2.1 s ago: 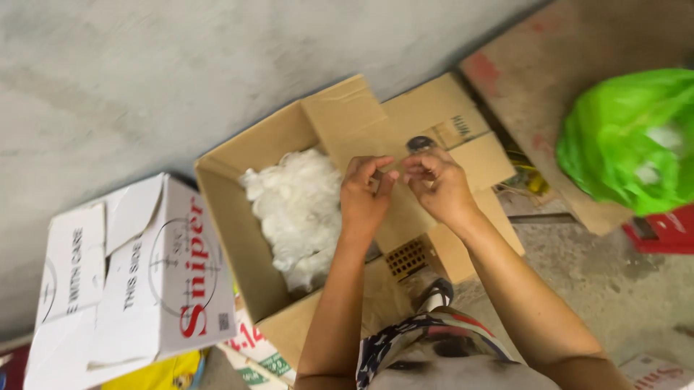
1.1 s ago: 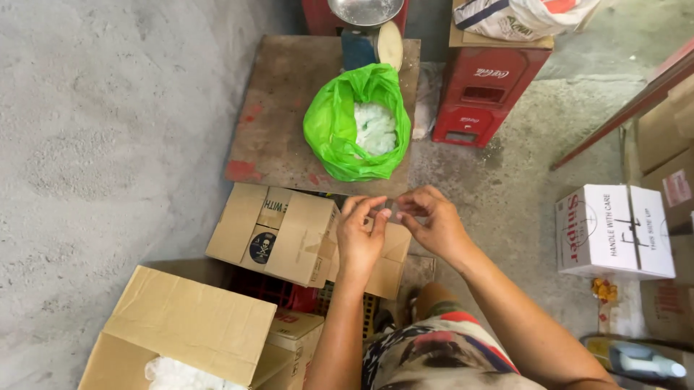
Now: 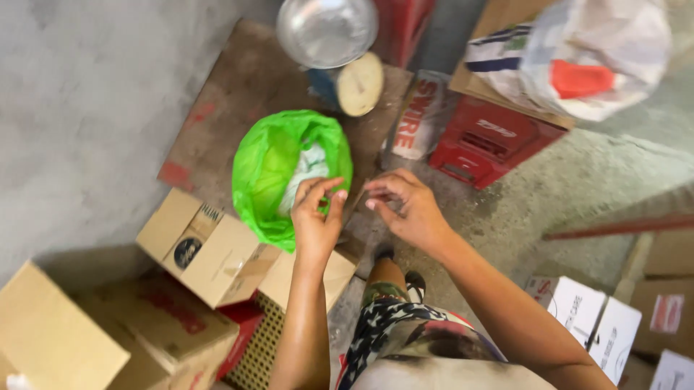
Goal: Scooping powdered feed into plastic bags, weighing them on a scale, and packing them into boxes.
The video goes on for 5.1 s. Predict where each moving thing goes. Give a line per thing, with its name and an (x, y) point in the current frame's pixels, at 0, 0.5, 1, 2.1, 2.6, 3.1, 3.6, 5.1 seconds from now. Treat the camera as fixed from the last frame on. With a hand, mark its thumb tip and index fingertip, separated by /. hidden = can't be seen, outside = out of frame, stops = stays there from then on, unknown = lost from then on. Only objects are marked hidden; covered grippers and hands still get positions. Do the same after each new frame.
translucent white plastic bag: hidden hidden (341, 191) (333, 151) (310, 191) (331, 167) (332, 164) (357, 9)
left hand: (341, 193)/(338, 179) (299, 167)/(292, 158) (343, 216)/(343, 216) (317, 150)/(314, 147) (271, 217)/(271, 211) (312, 173)/(308, 170) (294, 173)/(299, 171) (343, 55)/(317, 9)
right hand: (371, 204)/(367, 188) (333, 173)/(325, 163) (354, 185)/(343, 179) (349, 144)/(336, 146) (322, 161)/(319, 159) (324, 151)/(325, 148) (346, 136)/(342, 135) outside

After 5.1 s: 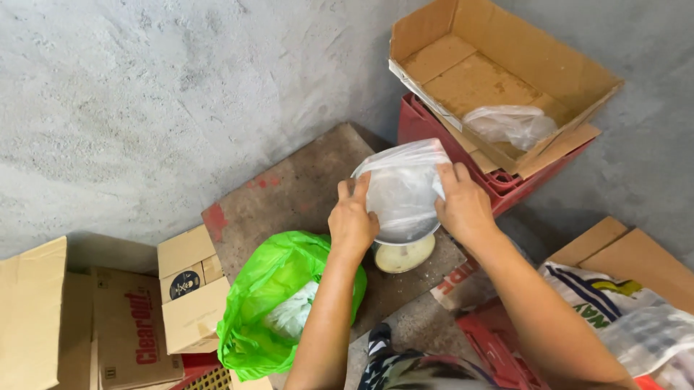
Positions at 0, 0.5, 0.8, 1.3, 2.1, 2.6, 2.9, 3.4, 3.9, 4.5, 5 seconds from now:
translucent white plastic bag: (402, 186) (394, 186) (387, 180) (384, 162) (507, 202) stops
red plastic scoop: (648, 383) (648, 383) (648, 383) (648, 383) (648, 383) (648, 383) (648, 383) (558, 338) (609, 384) (613, 349) (594, 360)
white printed feed sack: (626, 325) (626, 325) (626, 325) (626, 325) (627, 386) (624, 349) (635, 357) (603, 348) (626, 366) (631, 371) (628, 365)
left hand: (368, 216)/(366, 174) (363, 214)/(359, 187) (375, 219)/(362, 187) (370, 211)/(367, 189) (574, 360)/(580, 308) (542, 304)/(536, 279) (535, 306)/(531, 284) (530, 302)/(532, 287) (541, 321)/(542, 303) stops
right hand: (440, 197)/(441, 160) (436, 201)/(427, 168) (430, 202)/(426, 168) (420, 208)/(417, 172) outside outside outside (565, 329)/(567, 325) (597, 387)/(597, 387) (599, 350)/(609, 366) (589, 366)/(601, 383)

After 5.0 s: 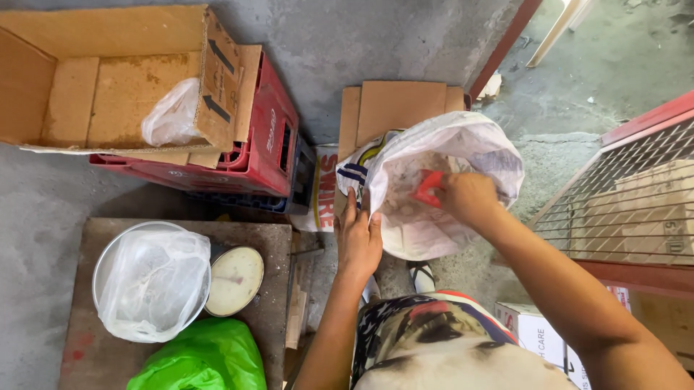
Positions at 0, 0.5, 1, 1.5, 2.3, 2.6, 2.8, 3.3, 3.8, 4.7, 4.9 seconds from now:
red plastic scoop: (432, 188) (422, 188) (414, 199) (412, 207) (435, 202) (440, 199) (429, 194) (430, 209) (417, 194) (429, 194) (410, 202)
white printed feed sack: (436, 185) (432, 186) (431, 185) (430, 191) (433, 191) (437, 191) (433, 190) (424, 194) stops
left hand: (377, 216)/(366, 194) (380, 215)/(368, 194) (378, 217)/(367, 195) (381, 217)/(367, 194) (384, 218)/(371, 196) (380, 217)/(369, 196) (381, 218)/(368, 196) (385, 219)/(372, 200) (380, 219)/(366, 196) (380, 219)/(369, 201) (381, 220)/(371, 208)
right hand: (434, 193)/(451, 192) (426, 191)/(439, 189) (417, 200)/(430, 197) (417, 202)/(428, 201) (434, 201)/(453, 201) (440, 200)/(454, 197) (435, 196)/(446, 193) (435, 208)/(449, 206) (423, 198)/(433, 193) (435, 198)/(446, 195) (416, 205)/(430, 201)

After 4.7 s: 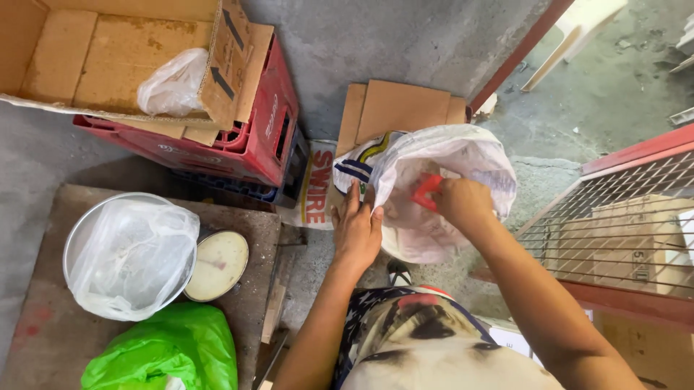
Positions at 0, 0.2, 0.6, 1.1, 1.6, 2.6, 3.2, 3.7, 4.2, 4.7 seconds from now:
translucent white plastic bag: (133, 258) (133, 258) (133, 258) (133, 258) (133, 258) (155, 258) (134, 272) stops
red plastic scoop: (428, 191) (408, 197) (425, 209) (431, 206) (460, 254) (159, 256) (290, 251) (496, 248) (411, 208) (416, 206)
white printed feed sack: (432, 192) (429, 191) (424, 188) (437, 196) (441, 207) (441, 207) (441, 207) (441, 207) (440, 208) (430, 206)
left hand: (380, 209)/(370, 190) (381, 210)/(370, 198) (382, 209)/(368, 187) (390, 216)/(374, 190) (346, 280)/(325, 257) (189, 306)/(140, 305) (228, 307)/(154, 305) (394, 236)/(359, 208) (383, 228)/(366, 203) (382, 230)/(368, 205)
right hand: (433, 195)/(445, 194) (414, 201)/(427, 198) (427, 208)/(441, 205) (444, 209)/(457, 207) (498, 255)/(497, 246) (181, 275)/(186, 254) (316, 251)/(326, 246) (524, 250)/(525, 250) (421, 210)/(430, 210) (417, 215)/(426, 210)

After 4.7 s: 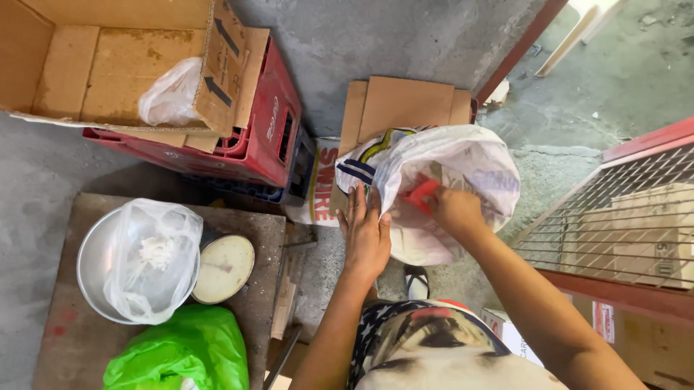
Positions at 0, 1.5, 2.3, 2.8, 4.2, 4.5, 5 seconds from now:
right hand: (425, 203)/(434, 199) (426, 206)/(436, 201) (428, 202)/(441, 199) (424, 202)/(435, 197) (439, 209)/(449, 205) (425, 208)/(437, 203) (430, 210)/(440, 203)

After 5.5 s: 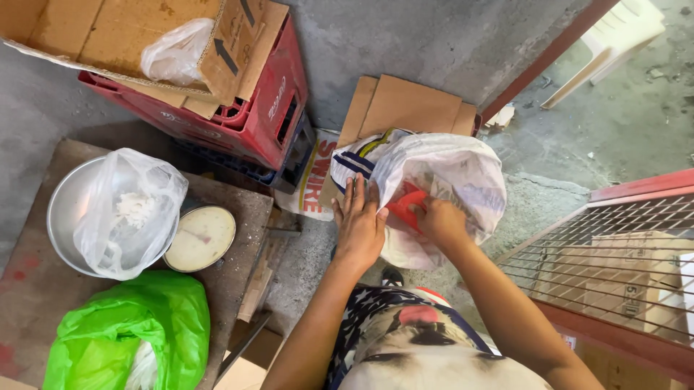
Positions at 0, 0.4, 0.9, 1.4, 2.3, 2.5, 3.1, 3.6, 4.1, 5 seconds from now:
translucent white plastic bag: (131, 212) (131, 212) (131, 212) (170, 205) (131, 226) stops
red plastic scoop: (409, 206) (434, 221) (454, 274) (249, 255) (183, 242) (262, 222) (512, 262) (455, 219) (427, 215) (417, 181)
white printed feed sack: (427, 198) (437, 205) (444, 198) (444, 198) (444, 198) (444, 198) (444, 198) (439, 201) (440, 196) (432, 201)
left hand: (386, 211)/(372, 184) (390, 218)/(373, 187) (367, 270)/(345, 243) (170, 270)/(123, 260) (128, 300)/(73, 293) (201, 300)/(149, 290) (406, 284)/(377, 259) (388, 237)/(358, 218) (382, 227)/(345, 204) (382, 225)/(351, 203)
right hand: (413, 208)/(425, 210) (448, 230)/(461, 229) (488, 281)/(488, 274) (274, 257)/(285, 234) (198, 250)/(219, 225) (289, 233)/(309, 220) (543, 264)/(554, 261) (463, 221)/(475, 217) (434, 205)/(442, 205) (417, 170)/(427, 171)

